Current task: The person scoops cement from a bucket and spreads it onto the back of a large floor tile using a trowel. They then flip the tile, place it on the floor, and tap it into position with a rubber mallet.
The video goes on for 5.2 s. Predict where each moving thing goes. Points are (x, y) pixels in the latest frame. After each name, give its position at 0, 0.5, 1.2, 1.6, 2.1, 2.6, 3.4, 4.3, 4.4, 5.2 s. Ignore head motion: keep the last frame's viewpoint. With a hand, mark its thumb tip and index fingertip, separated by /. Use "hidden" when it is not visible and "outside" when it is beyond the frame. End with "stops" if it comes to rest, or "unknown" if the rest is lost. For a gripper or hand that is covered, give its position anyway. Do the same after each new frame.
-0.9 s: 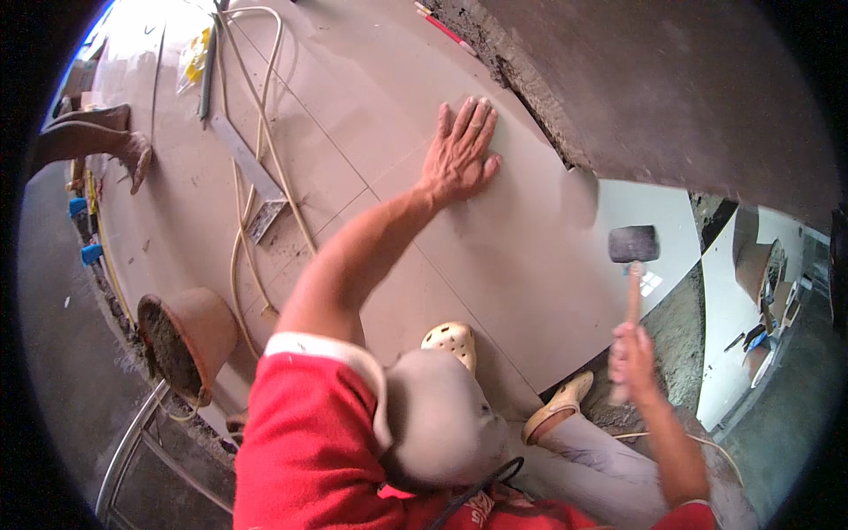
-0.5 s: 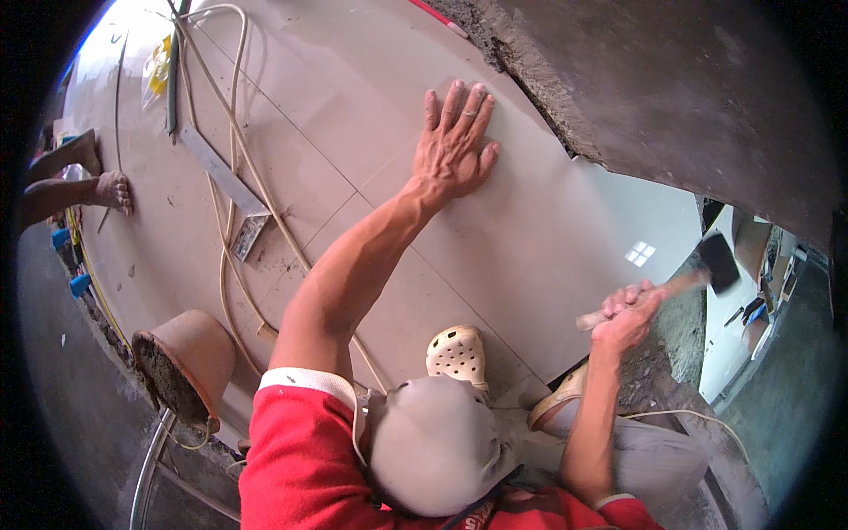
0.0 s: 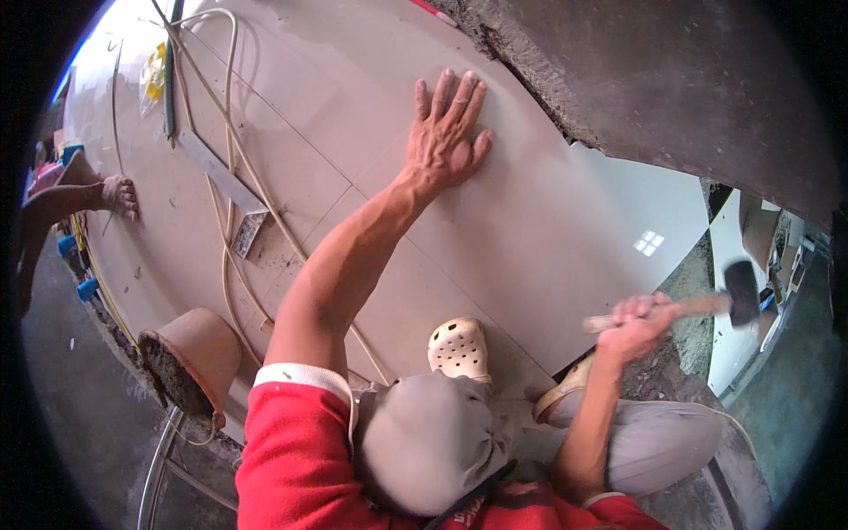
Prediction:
rubber mallet with wooden handle: (700, 306) (701, 315) (631, 266) (598, 256) (586, 271) (576, 253) (627, 287) (558, 254) (593, 263) (540, 248)
left hand: (487, 132)/(481, 84) (487, 133)/(479, 86) (489, 134)/(482, 86) (484, 143)/(465, 104) (466, 132)/(438, 96) (466, 131)/(441, 95) (446, 145)/(420, 111) (442, 143)/(426, 112) stops
right hand: (670, 303)/(646, 296) (674, 300)/(653, 293) (615, 276)/(591, 280) (584, 274)/(563, 284) (596, 287)/(575, 294) (554, 291)/(540, 303) (559, 304)/(546, 312) (536, 288)/(522, 303) (547, 289)/(528, 302) (529, 279)/(517, 298)

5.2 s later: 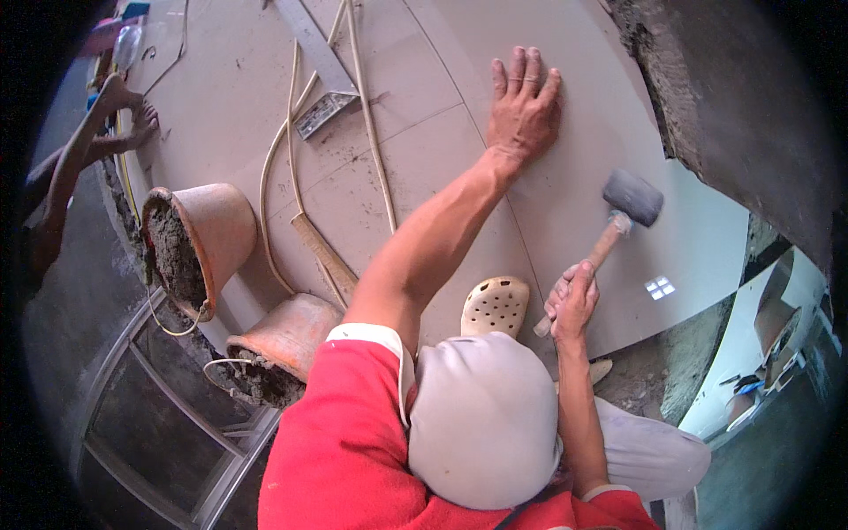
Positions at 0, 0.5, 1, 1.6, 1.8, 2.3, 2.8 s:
rubber mallet with wooden handle: (608, 238) (616, 243) (658, 284) (650, 268) (633, 248) (632, 244) (688, 293)
right hand: (588, 264)/(570, 278) (596, 266)/(571, 274) (638, 284)/(612, 283) (625, 281)/(604, 289) (611, 268)/(591, 278) (615, 262)/(593, 271) (658, 297)/(635, 291)

